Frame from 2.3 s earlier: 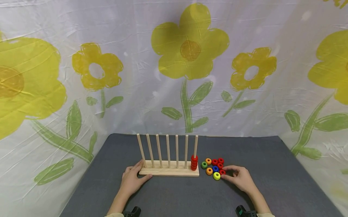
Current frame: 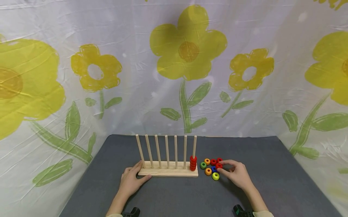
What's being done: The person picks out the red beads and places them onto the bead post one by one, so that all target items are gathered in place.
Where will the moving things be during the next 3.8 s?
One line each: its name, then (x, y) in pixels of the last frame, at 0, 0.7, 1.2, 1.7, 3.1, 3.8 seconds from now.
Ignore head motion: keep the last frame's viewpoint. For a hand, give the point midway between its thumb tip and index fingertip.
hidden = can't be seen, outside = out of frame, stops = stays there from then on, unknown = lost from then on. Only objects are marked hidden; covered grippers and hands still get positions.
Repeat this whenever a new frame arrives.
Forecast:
red bead: (219, 166) (215, 159) (212, 156) (210, 153) (206, 146) (205, 141)
right hand: (213, 165) (209, 159) (206, 156) (204, 153) (200, 146) (199, 141)

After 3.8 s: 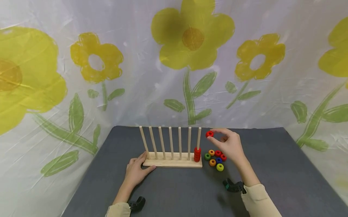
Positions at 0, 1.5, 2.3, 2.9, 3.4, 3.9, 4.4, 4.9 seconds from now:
red bead: (210, 134) (203, 126) (201, 127) (200, 129) (200, 131) (198, 147) stops
right hand: (203, 134) (197, 126) (194, 128) (194, 130) (194, 131) (198, 131) (204, 136) (211, 143)

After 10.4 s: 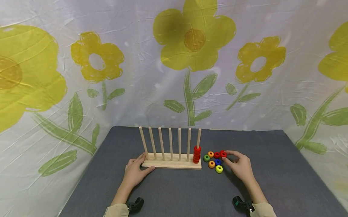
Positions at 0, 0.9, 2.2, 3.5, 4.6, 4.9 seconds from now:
red bead: (223, 155) (223, 153) (219, 151) (211, 153) (208, 151) (207, 149)
right hand: (218, 154) (218, 153) (213, 151) (206, 153) (202, 151) (202, 150)

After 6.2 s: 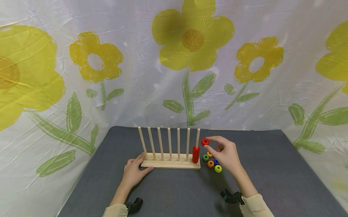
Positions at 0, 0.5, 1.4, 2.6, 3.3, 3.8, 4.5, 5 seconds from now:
red bead: (205, 142) (205, 140) (204, 134) (199, 128) (198, 131) (199, 132) (197, 145) (197, 145)
right hand: (200, 142) (200, 140) (199, 134) (194, 129) (193, 131) (193, 132) (194, 132) (198, 134)

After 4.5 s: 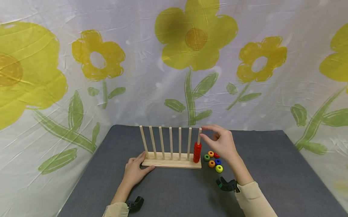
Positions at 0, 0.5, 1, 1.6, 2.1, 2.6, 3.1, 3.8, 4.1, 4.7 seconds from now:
right hand: (196, 131) (199, 134) (203, 138) (208, 143) (211, 146) (215, 149) stops

